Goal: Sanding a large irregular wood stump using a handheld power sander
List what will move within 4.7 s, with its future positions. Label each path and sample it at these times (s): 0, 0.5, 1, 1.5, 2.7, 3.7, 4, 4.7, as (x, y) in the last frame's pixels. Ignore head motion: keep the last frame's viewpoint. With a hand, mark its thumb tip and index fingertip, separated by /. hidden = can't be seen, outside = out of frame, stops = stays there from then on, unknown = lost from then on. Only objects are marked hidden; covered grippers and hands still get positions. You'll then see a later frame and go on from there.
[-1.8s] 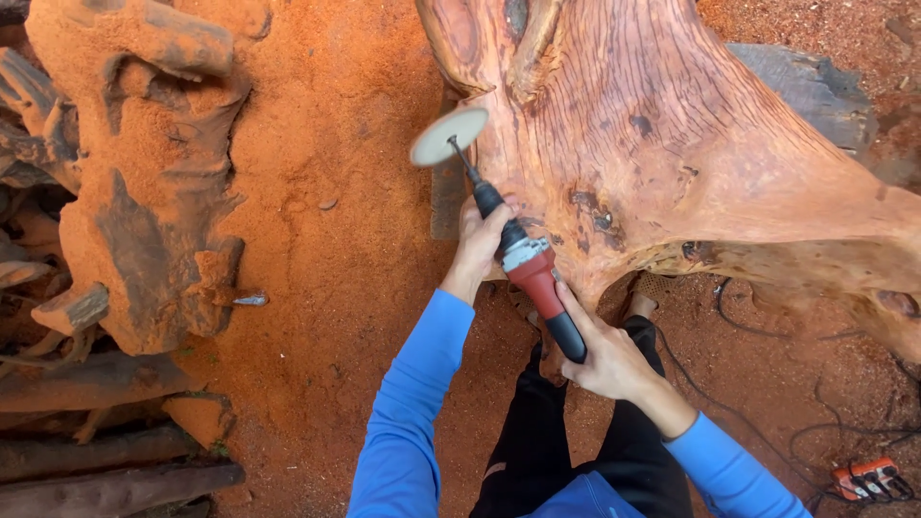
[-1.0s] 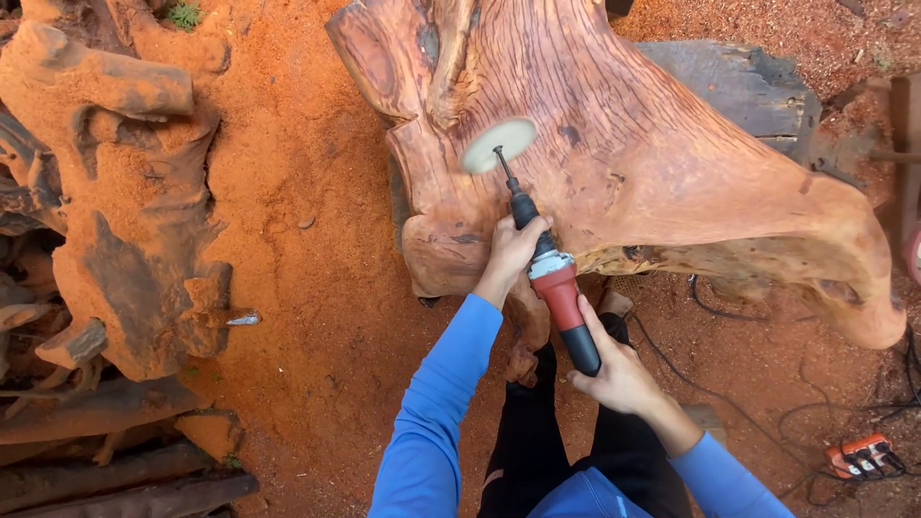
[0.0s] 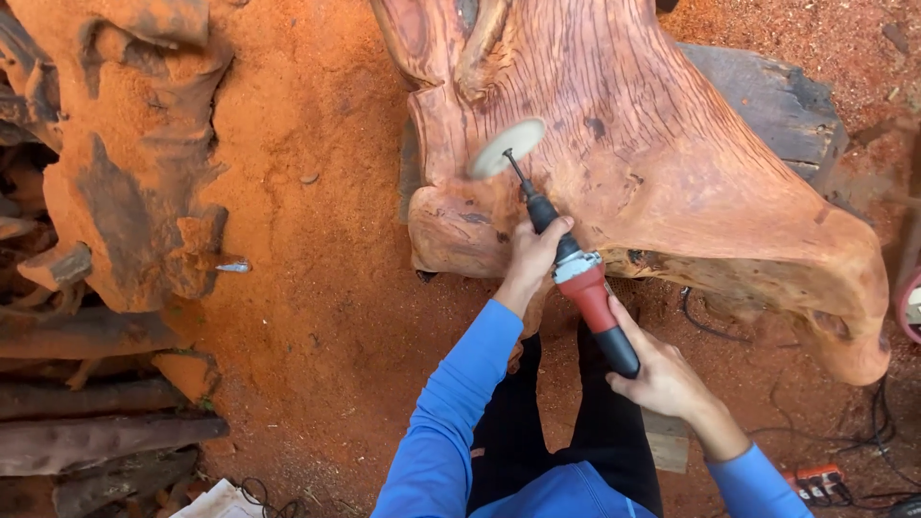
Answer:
red and black power sander with white disc: (571, 262) (561, 274) (565, 256) (580, 208) (645, 203) (716, 311) (734, 341) (565, 370)
left hand: (577, 216)/(568, 225) (562, 232)/(554, 231) (571, 209)/(564, 209) (598, 163)/(593, 173) (664, 158)/(655, 168) (727, 261)/(718, 267) (740, 286)/(733, 296) (585, 330)/(577, 332)
right hand: (607, 384)/(611, 297) (606, 394)/(602, 307) (598, 378)/(603, 292) (607, 331)/(617, 243) (642, 329)/(670, 245) (729, 463)/(757, 362) (757, 506)/(775, 389) (548, 497)/(585, 418)

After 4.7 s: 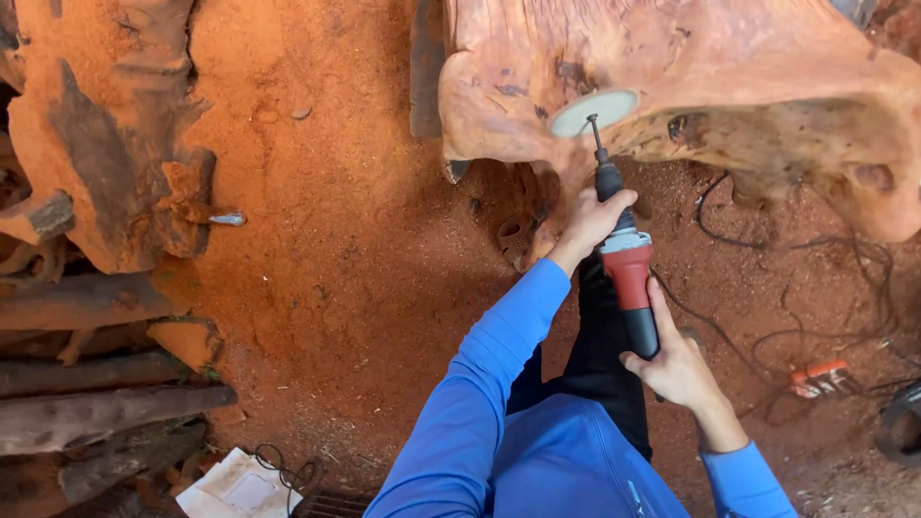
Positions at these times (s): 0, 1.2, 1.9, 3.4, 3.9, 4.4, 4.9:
red and black power sander with white disc: (623, 239) (600, 293) (603, 302) (524, 311) (538, 303) (541, 304) (542, 315)
left hand: (641, 199)/(628, 208) (612, 256)/(603, 261) (619, 270)/(604, 268) (549, 290)/(539, 281) (562, 274)/(556, 266) (556, 274)/(554, 262) (550, 281)/(555, 262)
right hand: (618, 359)/(651, 279) (592, 396)/(622, 329) (597, 404)/(626, 338) (489, 396)/(532, 350) (519, 392)/(552, 339) (537, 404)/(559, 343) (540, 415)/(562, 350)

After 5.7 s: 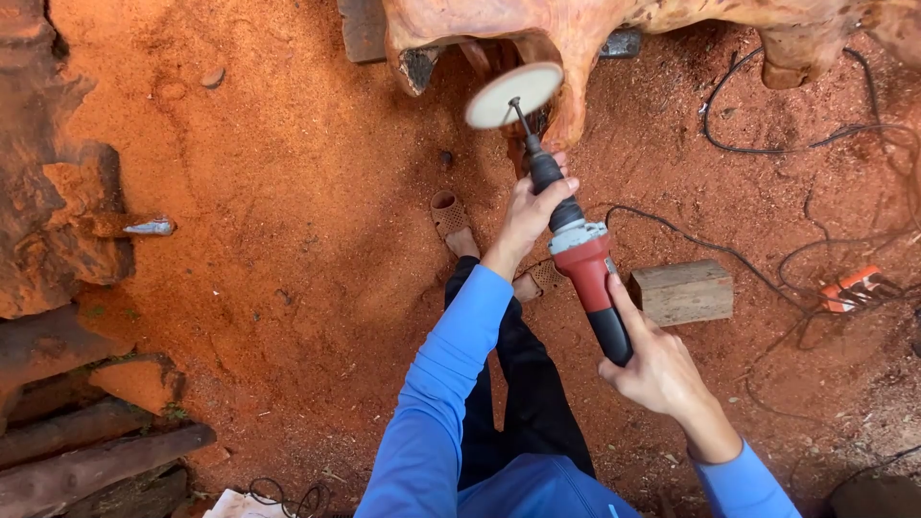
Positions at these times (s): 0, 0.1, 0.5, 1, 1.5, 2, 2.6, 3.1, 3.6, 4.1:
red and black power sander with white disc: (573, 232) (575, 230) (595, 225) (599, 210) (612, 186) (619, 193) (625, 209) (629, 216) (638, 189) (645, 191)
left hand: (587, 179)/(573, 161) (589, 177)/(576, 162) (598, 177)/(582, 156) (587, 165)/(575, 138) (590, 138)/(580, 120) (596, 145)/(583, 131) (599, 163)/(584, 140) (604, 168)/(585, 142) (611, 143)/(589, 115) (621, 147)/(590, 120)
right hand: (605, 367)/(615, 276) (607, 367)/(617, 275) (625, 362)/(634, 269) (659, 348)/(649, 254) (700, 312)/(670, 213) (710, 317)/(676, 218) (717, 331)/(682, 232) (717, 336)/(684, 238) (734, 311)/(701, 212) (744, 312)/(711, 214)

